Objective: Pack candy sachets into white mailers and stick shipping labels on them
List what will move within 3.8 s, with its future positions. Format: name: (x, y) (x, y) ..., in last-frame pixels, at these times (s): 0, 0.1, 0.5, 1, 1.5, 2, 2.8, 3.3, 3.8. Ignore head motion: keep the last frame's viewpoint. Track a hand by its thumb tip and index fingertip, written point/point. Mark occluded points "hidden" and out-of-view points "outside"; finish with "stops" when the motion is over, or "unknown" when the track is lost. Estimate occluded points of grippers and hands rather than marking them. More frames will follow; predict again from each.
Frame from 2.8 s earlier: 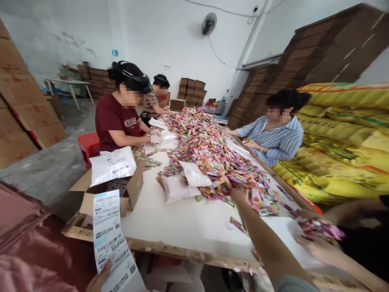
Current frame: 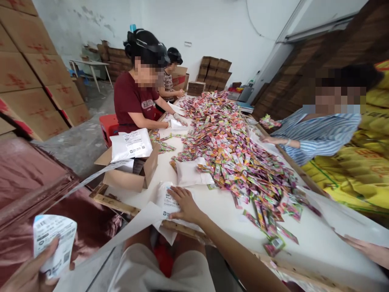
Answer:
strip of shipping labels: hidden hidden (93, 200) (132, 185) (90, 210) (99, 203) (112, 193) (108, 194) (119, 198)

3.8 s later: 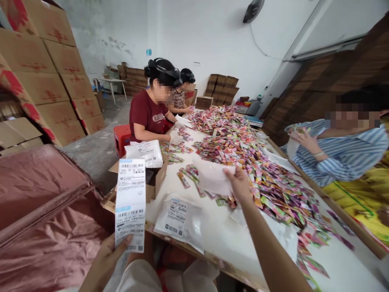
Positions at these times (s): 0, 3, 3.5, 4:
strip of shipping labels: (131, 206) (139, 213) (129, 226) (120, 237)
left hand: (131, 233)/(135, 228) (130, 241)/(142, 249) unknown

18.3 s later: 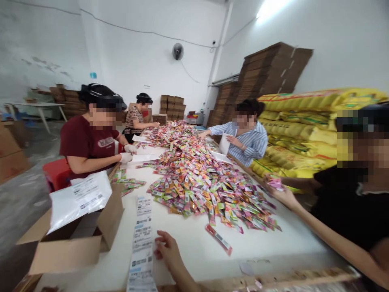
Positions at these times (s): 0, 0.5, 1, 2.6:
right hand: (156, 240)/(157, 233) (157, 268)/(159, 259) (155, 290)/(154, 268) (170, 241)/(170, 243)

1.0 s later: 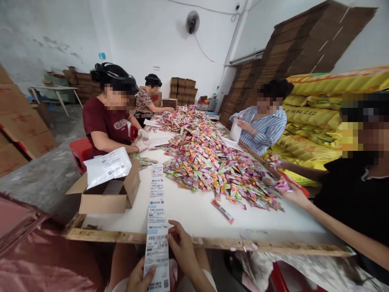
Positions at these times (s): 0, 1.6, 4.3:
white mailer: hidden (188, 192) (181, 199)
right hand: (169, 235)/(168, 222) (181, 206)/(181, 208) (179, 223)/(189, 195)

